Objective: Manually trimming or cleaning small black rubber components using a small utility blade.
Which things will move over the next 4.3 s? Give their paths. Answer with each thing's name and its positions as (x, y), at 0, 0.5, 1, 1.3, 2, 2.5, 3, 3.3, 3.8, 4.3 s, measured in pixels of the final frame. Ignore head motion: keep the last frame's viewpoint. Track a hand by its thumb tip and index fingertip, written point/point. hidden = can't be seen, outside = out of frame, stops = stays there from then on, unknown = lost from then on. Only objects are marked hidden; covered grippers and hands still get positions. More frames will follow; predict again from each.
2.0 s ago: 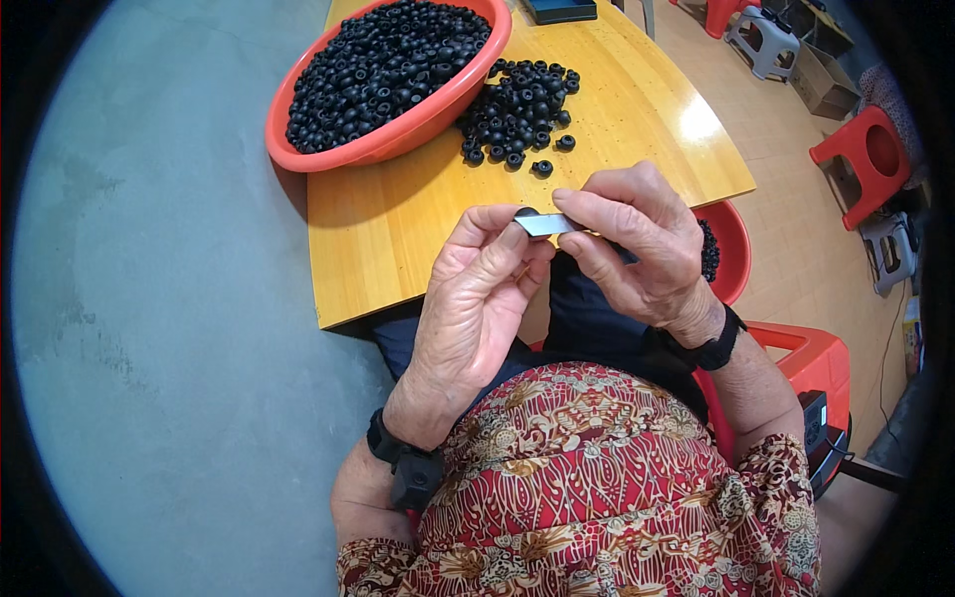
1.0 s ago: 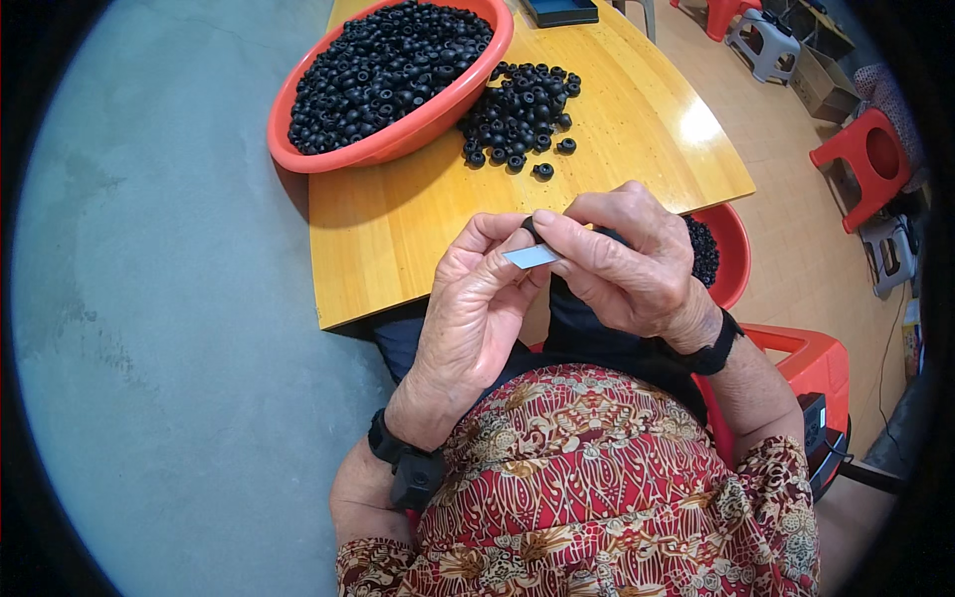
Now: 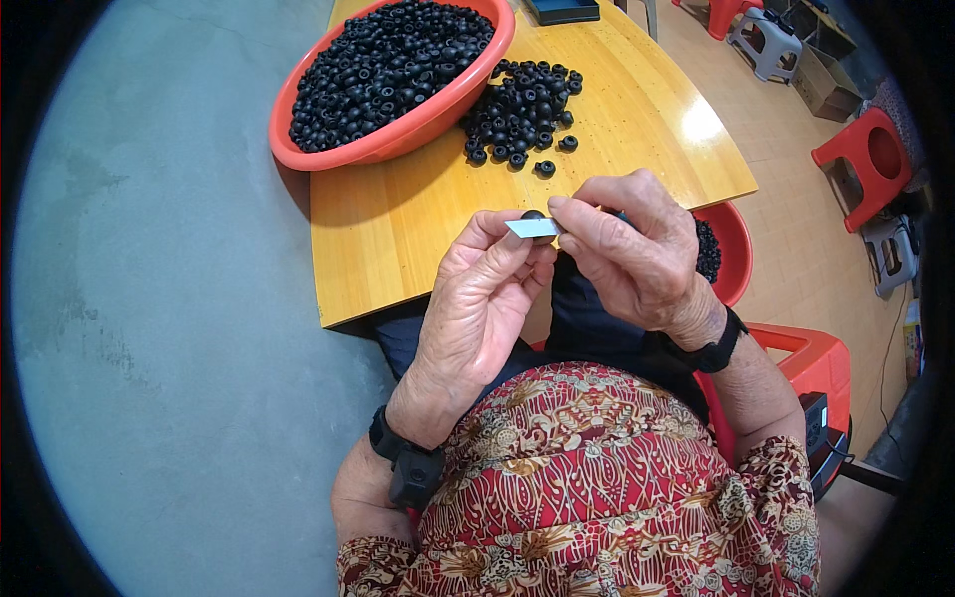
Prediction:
utility knife with blue-black handle: (558, 227) (558, 235) (598, 202) (570, 240) (572, 268) (624, 206) (579, 230) (583, 224) (581, 225) (590, 221)
left hand: (510, 237)/(514, 213) (509, 242)/(514, 221) (509, 235)/(513, 224) (515, 242)/(516, 223) (517, 237)/(521, 237) (506, 227)/(510, 207) (517, 235)/(518, 218) stops
right hand: (573, 242)/(567, 209) (575, 249)/(566, 215) (591, 213)/(590, 176) (555, 251)/(553, 210) (569, 267)/(567, 246) (579, 209)/(593, 180) (559, 248)/(566, 221) (561, 245)/(565, 217) (563, 249)/(557, 214) (568, 239)/(568, 202)

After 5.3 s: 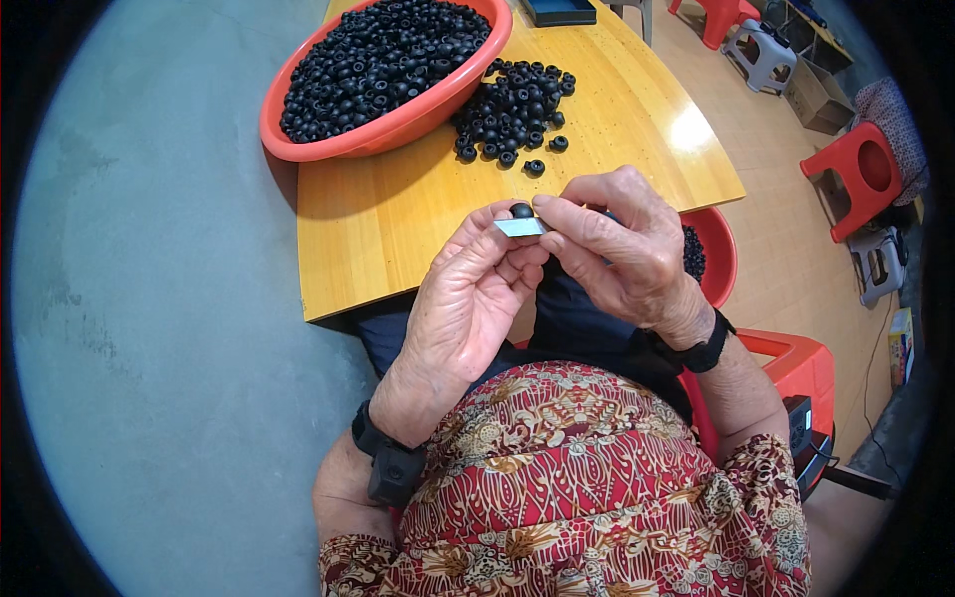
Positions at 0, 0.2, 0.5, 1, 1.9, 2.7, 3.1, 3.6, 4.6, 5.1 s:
small black rubber cap: (521, 213) (522, 213) (521, 215) (528, 222) (527, 218) (526, 221) (532, 228) (530, 229) (534, 227) (539, 241)
utility knife with blue-black handle: (554, 220) (549, 220) (546, 227) (574, 211) (548, 225) (554, 224) (551, 228) (557, 228) (551, 234) (566, 197)
left hand: (491, 224)/(505, 207) (493, 225)/(506, 210) (492, 223)/(502, 211) (501, 226)/(513, 212) (502, 227)/(509, 213) (495, 224)/(505, 214) (501, 237)/(513, 215) (491, 233)/(508, 217) (493, 229)/(510, 218) (503, 236)/(516, 227)

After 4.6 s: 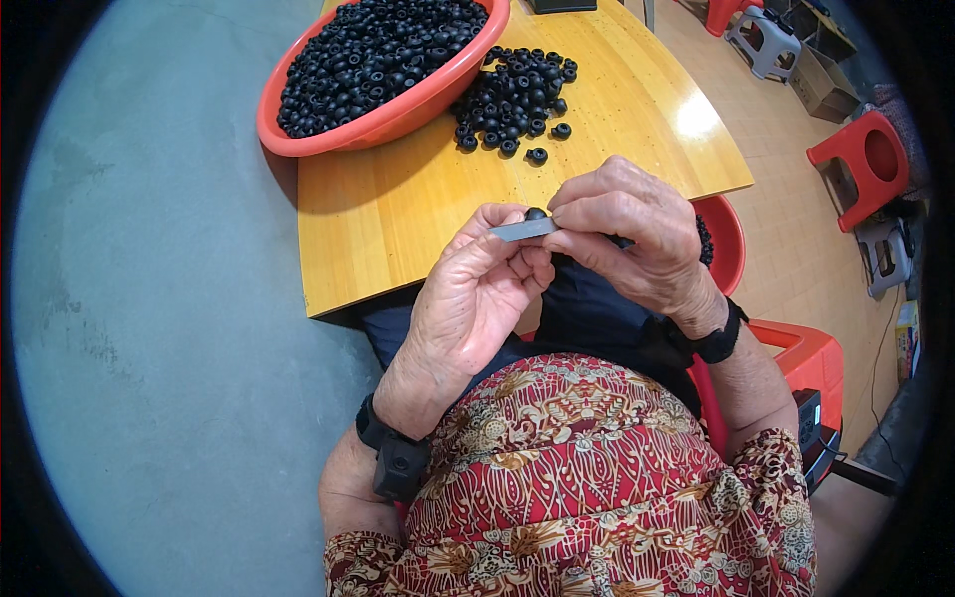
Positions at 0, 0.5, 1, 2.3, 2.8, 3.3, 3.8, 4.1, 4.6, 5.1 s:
small black rubber cap: (536, 218) (542, 232) (535, 223) (532, 218) (537, 216) (535, 217) (535, 214) (530, 215) (516, 207) (520, 206)
utility knife with blue-black handle: (554, 225) (569, 186) (563, 220) (574, 213) (574, 208) (574, 217) (567, 225) (558, 233) (585, 207) (557, 222)
left hand: (494, 221)/(511, 208) (504, 228)/(517, 218) (503, 221)/(511, 213) (503, 220)/(510, 215) (518, 220)/(521, 206) (514, 219)/(523, 204) (516, 225)/(526, 204) (516, 223)/(523, 201) (501, 218)/(502, 183) (499, 217)/(506, 195)
right hand: (556, 247)/(572, 225) (567, 207)/(583, 192) (551, 237)/(552, 196) (552, 231)/(549, 207) (557, 225)/(558, 211) (556, 233)/(548, 205) (559, 237)/(563, 214) (556, 242)/(562, 220) (567, 217)/(570, 195) (555, 231)/(547, 195)

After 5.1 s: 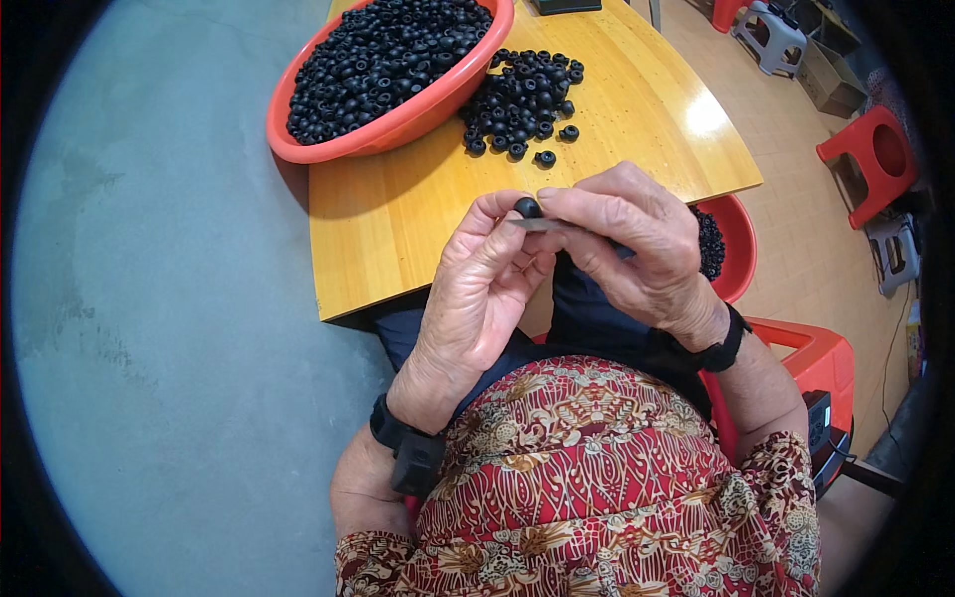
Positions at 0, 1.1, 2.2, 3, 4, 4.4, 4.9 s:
utility knife with blue-black handle: (564, 225) (555, 213) (553, 219) (561, 215) (552, 223) (548, 223) (611, 171)
right hand: (563, 234)/(554, 199) (563, 229)/(554, 196) (559, 238)/(559, 207) (560, 233)/(560, 204) (560, 238)/(561, 212) (559, 236)/(559, 213) (596, 184)/(594, 166)

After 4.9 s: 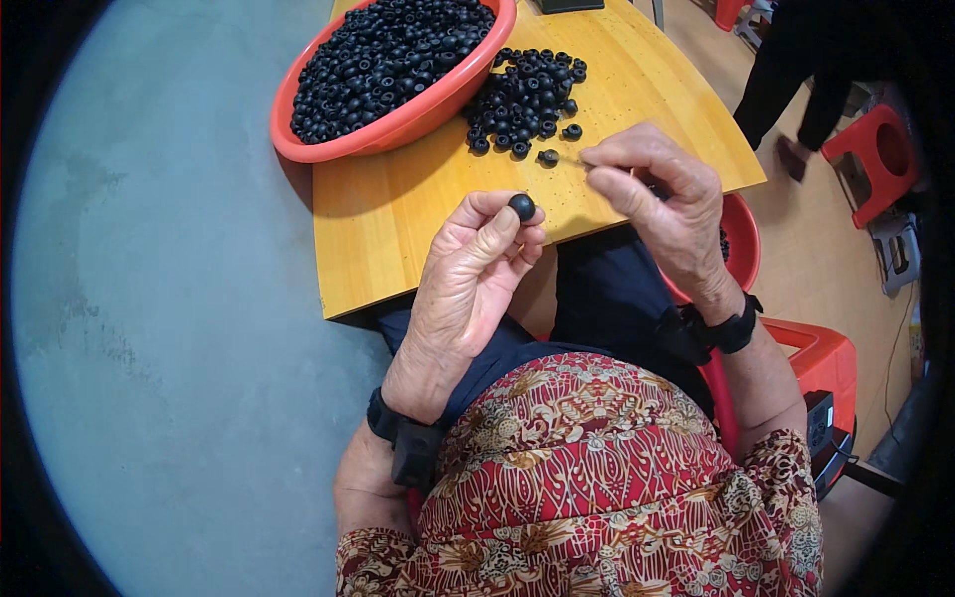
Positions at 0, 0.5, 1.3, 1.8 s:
small black rubber cap: (521, 207) (535, 215) (536, 213) (542, 218)
utility knife with blue-black handle: (612, 169) (562, 231) (564, 233) (563, 221)
left hand: (502, 215)/(509, 201) (518, 232)/(516, 216) (517, 228)/(513, 217) (517, 223)/(515, 210)
right hand: (597, 181)/(595, 164) (559, 238)/(560, 214) (559, 242)/(557, 213) (550, 238)/(553, 210)

